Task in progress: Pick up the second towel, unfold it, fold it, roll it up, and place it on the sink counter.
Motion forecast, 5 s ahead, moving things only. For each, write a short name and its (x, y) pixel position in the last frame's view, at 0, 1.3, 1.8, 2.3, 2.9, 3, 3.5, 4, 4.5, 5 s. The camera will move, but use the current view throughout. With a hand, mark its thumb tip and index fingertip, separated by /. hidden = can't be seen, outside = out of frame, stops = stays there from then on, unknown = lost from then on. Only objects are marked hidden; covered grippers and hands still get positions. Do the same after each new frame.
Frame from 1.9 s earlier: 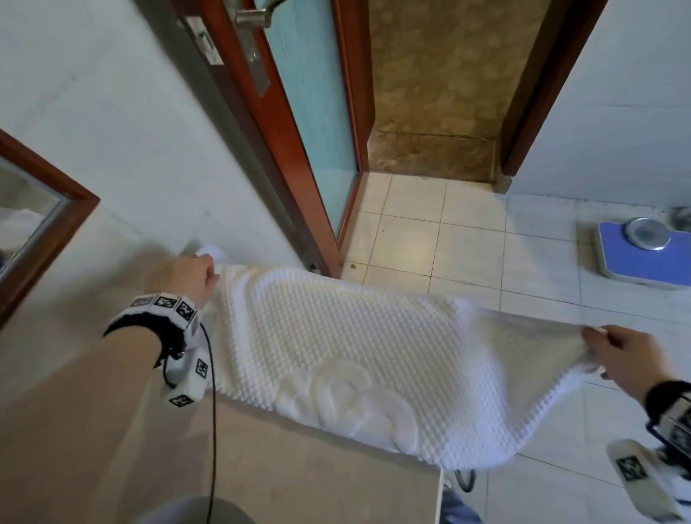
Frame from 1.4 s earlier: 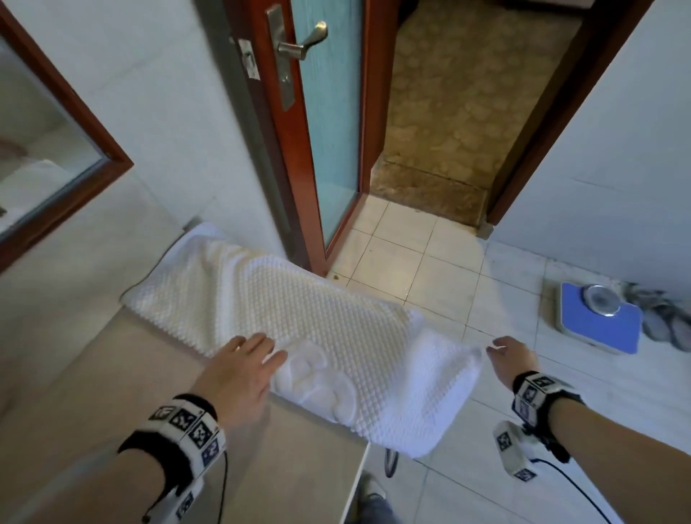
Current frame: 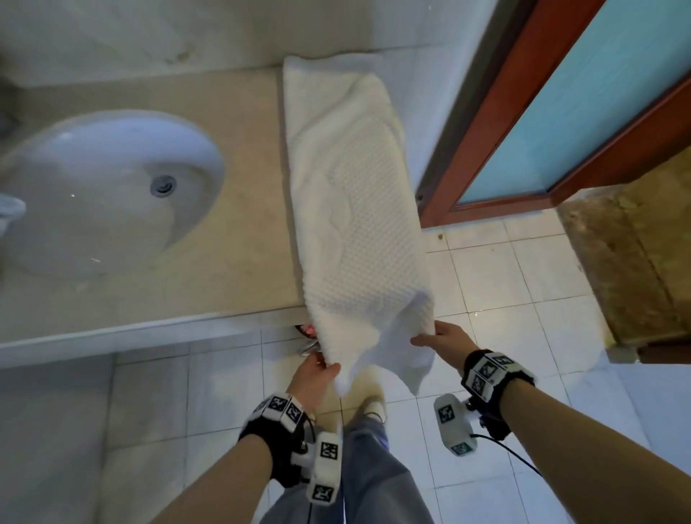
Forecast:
white waffle-weave towel: (354, 221) (355, 230) (355, 224) (359, 231) (359, 231) (360, 229) (359, 223) (359, 218) (364, 209) (352, 194)
left hand: (342, 365)/(336, 358) (318, 383)/(322, 345) (305, 322)/(277, 341) (332, 331)/(342, 296) (358, 336)/(361, 357) (355, 335)/(354, 341) (369, 348)/(363, 330) (359, 359)/(356, 348) (364, 348)/(353, 337) (363, 302)/(358, 281)
right hand: (411, 341)/(414, 335) (437, 329)/(426, 325) (436, 322)/(447, 342) (427, 304)/(428, 305) (420, 310)/(422, 285) (386, 360)/(383, 301) (394, 339)/(398, 341) (389, 382)/(383, 326) (381, 355)/(375, 312) (376, 318)/(383, 293)

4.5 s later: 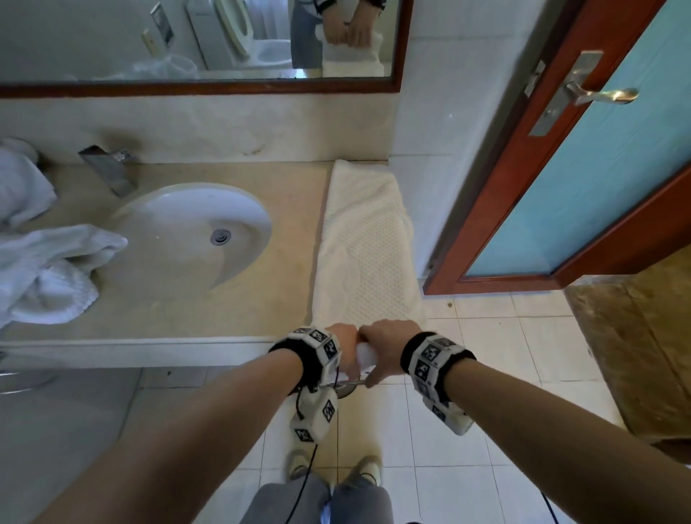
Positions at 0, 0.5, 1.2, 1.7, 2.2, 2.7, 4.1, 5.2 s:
white waffle-weave towel: (367, 270) (360, 259) (356, 252) (361, 250) (364, 263) (364, 270) (370, 275) (377, 275)
left hand: (356, 376)/(349, 367) (359, 340)/(358, 323) (348, 323)/(347, 312) (340, 339)/(344, 325) (340, 345)/(342, 333) (351, 345)/(351, 333) (340, 334)/(347, 315) (364, 313)/(380, 275)
right hand: (368, 382)/(368, 349) (367, 352)/(375, 334) (366, 326)/(367, 300) (375, 332)/(370, 310) (377, 338)/(374, 327) (379, 344)/(370, 309) (384, 333)/(379, 305) (391, 306)/(390, 291)

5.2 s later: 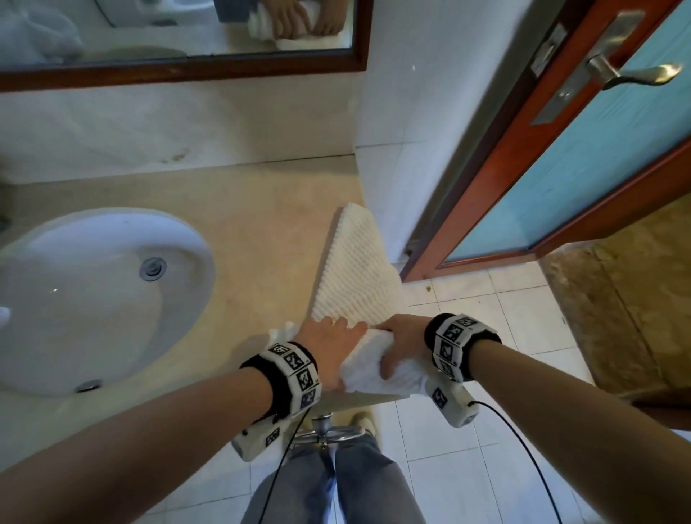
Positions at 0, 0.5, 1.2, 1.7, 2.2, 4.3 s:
white waffle-weave towel: (361, 330) (361, 324) (288, 126) outside (283, 288) (313, 314)
left hand: (350, 388)/(364, 328) (336, 366)/(343, 338) (248, 112)/(251, 34) outside (310, 328)/(290, 284) (317, 378)/(315, 312)
right hand: (384, 375)/(378, 344) (377, 365)/(376, 343) (294, 104)/(303, 49) outside (325, 330)/(318, 286) (358, 344)/(346, 326)

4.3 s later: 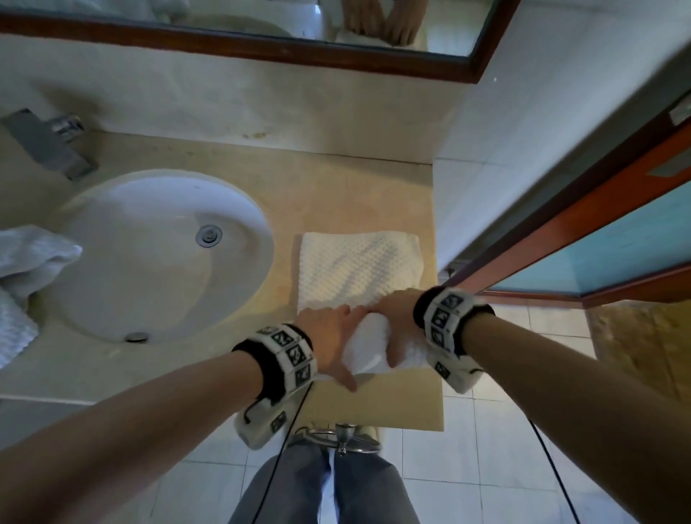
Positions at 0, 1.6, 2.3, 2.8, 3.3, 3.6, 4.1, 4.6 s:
white waffle-weave towel: (364, 322) (359, 323) (359, 330) (353, 333) (317, 301) (83, 274) outside outside
left hand: (359, 389)/(365, 320) (350, 347)/(354, 302) (342, 364)/(359, 291) (326, 364)/(356, 288) (272, 332)/(305, 247) (40, 319)/(35, 184) outside outside
right hand: (404, 365)/(393, 342) (379, 341)/(369, 300) (379, 347)/(372, 302) (383, 372)/(366, 294) (366, 321)/(330, 250) (179, 282)/(91, 183) outside outside

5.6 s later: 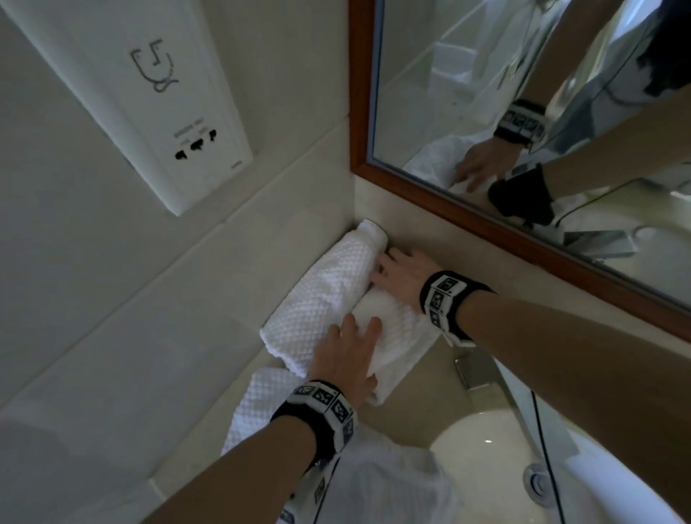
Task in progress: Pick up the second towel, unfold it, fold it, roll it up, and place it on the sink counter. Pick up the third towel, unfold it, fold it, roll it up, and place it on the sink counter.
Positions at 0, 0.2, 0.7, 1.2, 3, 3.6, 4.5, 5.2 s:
white waffle-weave towel: (391, 330) (382, 323) (381, 316) (388, 327) (379, 315) (379, 321) (373, 331) (373, 331)
white towel: (362, 470) (362, 470) (362, 470) (362, 470) (362, 470) (362, 470) (314, 481) outside
left hand: (377, 373)/(373, 321) (370, 365)/(365, 318) (389, 366)/(369, 318) (344, 392)/(350, 339) (349, 359)/(343, 320) (342, 388)/(363, 332) outside/(249, 492) unknown
right hand: (389, 294)/(373, 269) (389, 283)/(378, 261) (391, 332)/(391, 313) (403, 400)/(398, 368) (409, 312)/(408, 317) (378, 347)/(393, 342) outside unknown

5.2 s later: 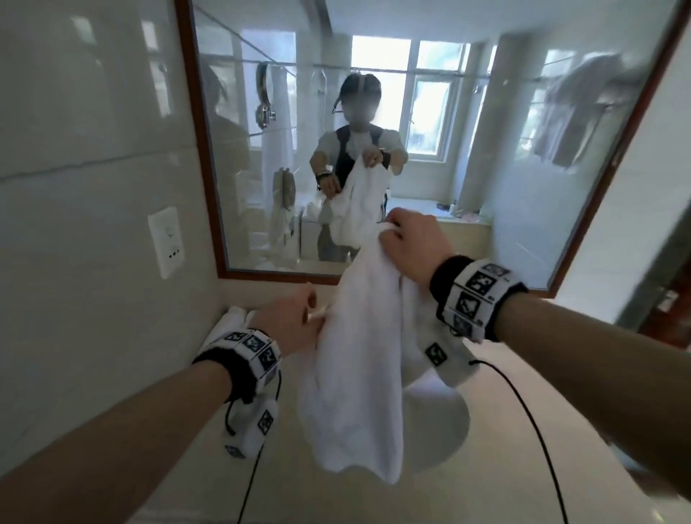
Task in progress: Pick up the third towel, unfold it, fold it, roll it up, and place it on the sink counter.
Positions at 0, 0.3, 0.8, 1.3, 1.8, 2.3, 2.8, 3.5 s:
white towel: (362, 351) (525, 303) outside (688, 327) (594, 329) (620, 289) (643, 257) (630, 267)
left hand: (325, 314)/(314, 309) (576, 376)/(490, 371) (647, 315)/(626, 308) outside (680, 205)/(668, 210) (649, 179)/(635, 195) outside/(659, 146) outside
right hand: (385, 231)/(383, 238) (603, 132)/(582, 149) outside outside (686, 279)/(690, 270) outside outside (673, 197)/(686, 211)

